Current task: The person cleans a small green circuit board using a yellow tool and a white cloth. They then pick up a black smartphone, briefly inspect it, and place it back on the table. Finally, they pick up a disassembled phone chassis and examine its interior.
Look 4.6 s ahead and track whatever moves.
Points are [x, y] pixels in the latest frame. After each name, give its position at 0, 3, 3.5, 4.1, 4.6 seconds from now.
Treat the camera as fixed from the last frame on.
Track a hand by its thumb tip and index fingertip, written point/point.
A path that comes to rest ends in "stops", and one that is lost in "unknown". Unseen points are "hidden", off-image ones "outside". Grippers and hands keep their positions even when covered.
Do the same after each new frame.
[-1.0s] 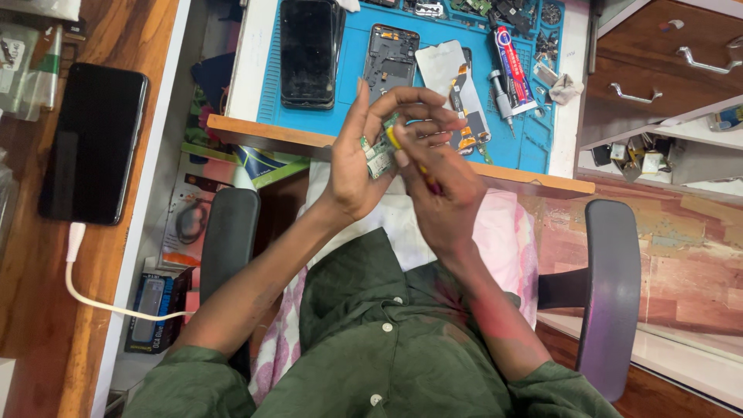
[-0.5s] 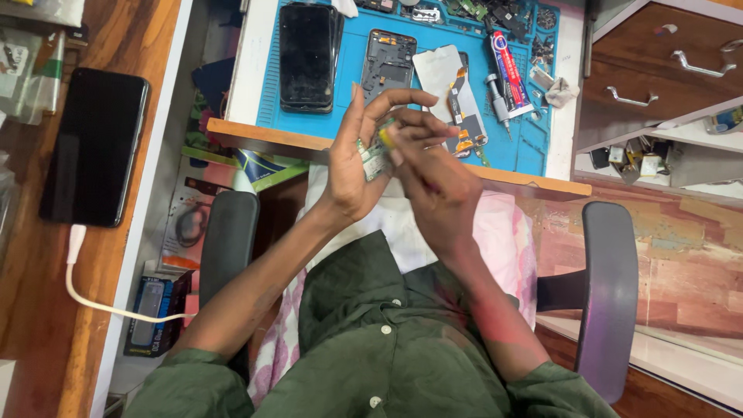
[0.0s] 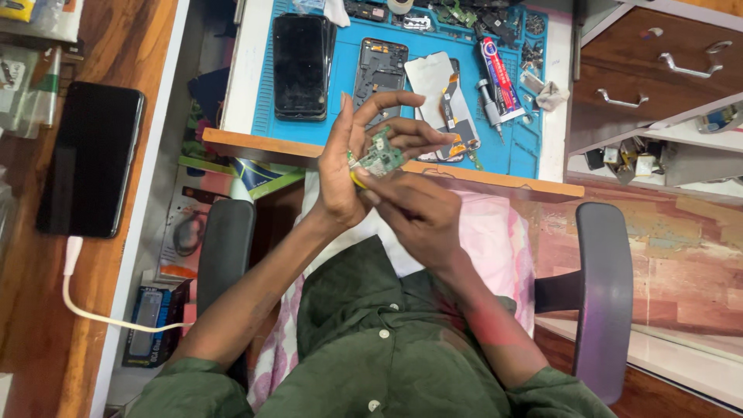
small green circuit board: [380, 157] [355, 121] [360, 128] [346, 115] [348, 125]
yellow and pink toothbrush: [363, 182] hidden hidden [401, 77] [361, 107]
left hand: [338, 94]/[419, 103] [331, 81]/[381, 84] [338, 88]/[385, 91] [317, 75]/[361, 70] [327, 85]/[356, 102]

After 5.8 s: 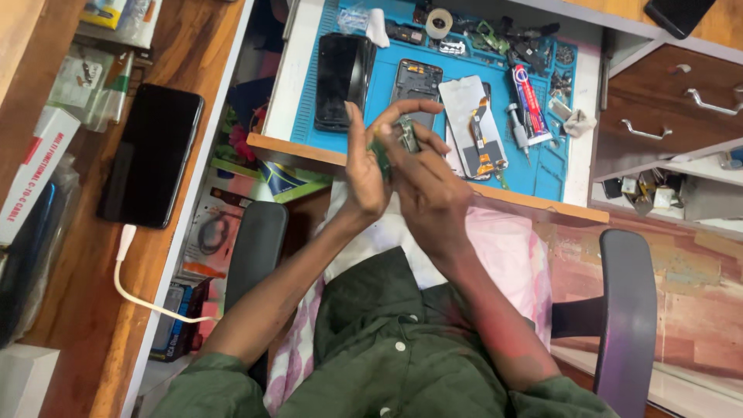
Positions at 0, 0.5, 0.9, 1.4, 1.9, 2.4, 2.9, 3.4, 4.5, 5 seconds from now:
small green circuit board: [397, 139] [393, 150] [384, 154] [377, 152] [379, 152] [386, 150] [393, 161] [402, 162] [401, 154] [396, 157]
yellow and pink toothbrush: hidden [413, 127] hidden hidden hidden [393, 156] [400, 148] [407, 140] hidden hidden
left hand: [338, 105]/[430, 110] [365, 110]/[427, 115] [366, 115]/[383, 138] [359, 113]/[375, 136] [365, 113]/[378, 137] [368, 113]/[418, 123] [385, 123]/[435, 128] [388, 122]/[433, 132] [391, 122]/[426, 125] [381, 115]/[427, 131]
right hand: [392, 179]/[382, 148] [410, 174]/[400, 150] [405, 184]/[393, 164] [402, 190]/[386, 164] [408, 185]/[392, 164] [406, 179]/[399, 152] [412, 174]/[411, 147] [417, 174]/[418, 147] [419, 177]/[410, 153] [409, 184]/[402, 167]

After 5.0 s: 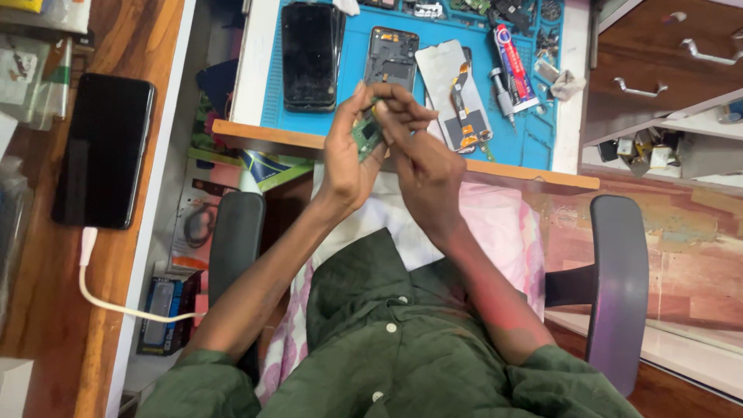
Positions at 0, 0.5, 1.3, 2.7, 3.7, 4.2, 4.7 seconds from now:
left hand: [348, 87]/[399, 102] [339, 88]/[391, 120] [337, 89]/[367, 118] [347, 94]/[385, 113] [350, 105]/[389, 127] [334, 90]/[375, 115] [350, 96]/[391, 118]

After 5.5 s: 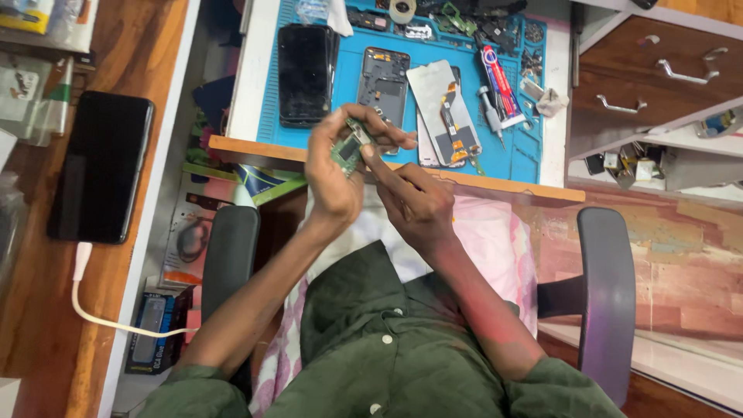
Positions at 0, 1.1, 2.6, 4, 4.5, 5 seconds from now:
small green circuit board: [349, 147] [357, 144] stops
yellow and pink toothbrush: hidden [406, 153] [395, 143] [376, 163] [358, 179] [353, 180]
left hand: [334, 113]/[375, 126] [333, 110]/[383, 115] [337, 107]/[374, 126] [329, 96]/[371, 128] [330, 103]/[385, 127] [323, 101]/[372, 125]
right hand: [375, 174]/[364, 148] [404, 155]/[411, 131] [396, 170]/[395, 155] [377, 176]/[379, 151] [376, 193]/[365, 171] [374, 198]/[365, 176]

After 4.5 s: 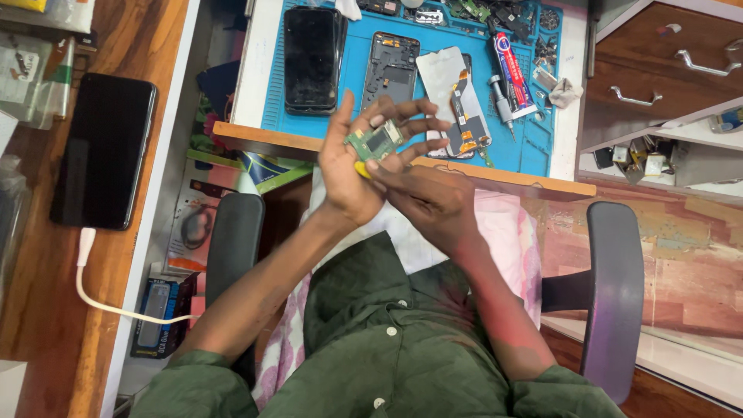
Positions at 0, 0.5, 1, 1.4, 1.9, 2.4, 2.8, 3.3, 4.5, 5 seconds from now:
small green circuit board: [376, 140] [371, 141] [375, 155] [392, 154] [378, 152] [375, 153] [370, 148] stops
yellow and pink toothbrush: [367, 172] [362, 173] [387, 148] [361, 168] [391, 139] [389, 136] [382, 140] [363, 161] [371, 154] [373, 172]
left hand: [340, 93]/[397, 118] [334, 91]/[383, 117] [350, 97]/[394, 138] [353, 100]/[431, 125] [358, 98]/[423, 100] [348, 94]/[415, 99] [343, 93]/[411, 100] [340, 92]/[406, 102] [343, 89]/[406, 101] [338, 90]/[400, 103]
right hand: [386, 187]/[375, 163] [383, 191]/[375, 168] [389, 175]/[390, 155] [384, 178]/[382, 160] [401, 167]/[400, 145] [391, 168]/[390, 146] [388, 166]/[388, 147] [385, 179]/[381, 157] [395, 172]/[391, 152] [390, 186]/[382, 160]

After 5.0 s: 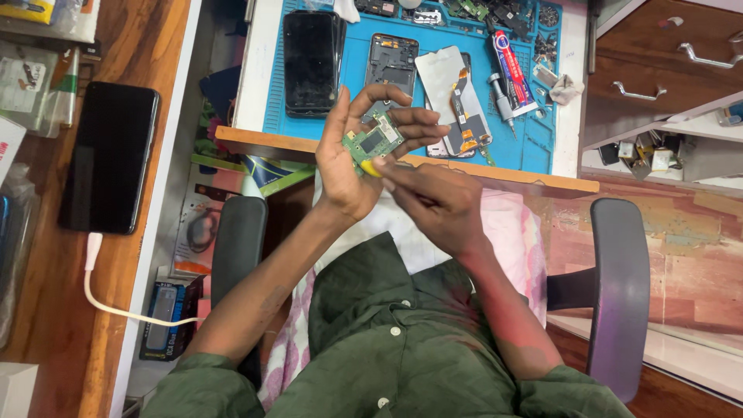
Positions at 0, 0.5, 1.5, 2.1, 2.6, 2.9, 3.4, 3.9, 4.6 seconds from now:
yellow and pink toothbrush: [373, 170] [362, 162] [542, 99] stops
small crumpled white cloth: [567, 89] [567, 89] hidden [491, 101] [384, 145] [375, 140] [418, 141] hidden hidden
left hand: [338, 88]/[400, 101] [340, 89]/[403, 105] [352, 88]/[410, 97] [357, 86]/[423, 102] [366, 96]/[423, 107] [365, 102]/[418, 101] [352, 92]/[408, 88] [362, 97]/[419, 96] [361, 104]/[417, 96]
right hand: [391, 183]/[383, 157] [387, 172]/[385, 152] [595, 73]/[591, 52] [500, 108]/[516, 100] [397, 162]/[384, 150] [387, 157]/[380, 144] [436, 136]/[438, 123] [389, 155]/[384, 137] [388, 151]/[388, 139]

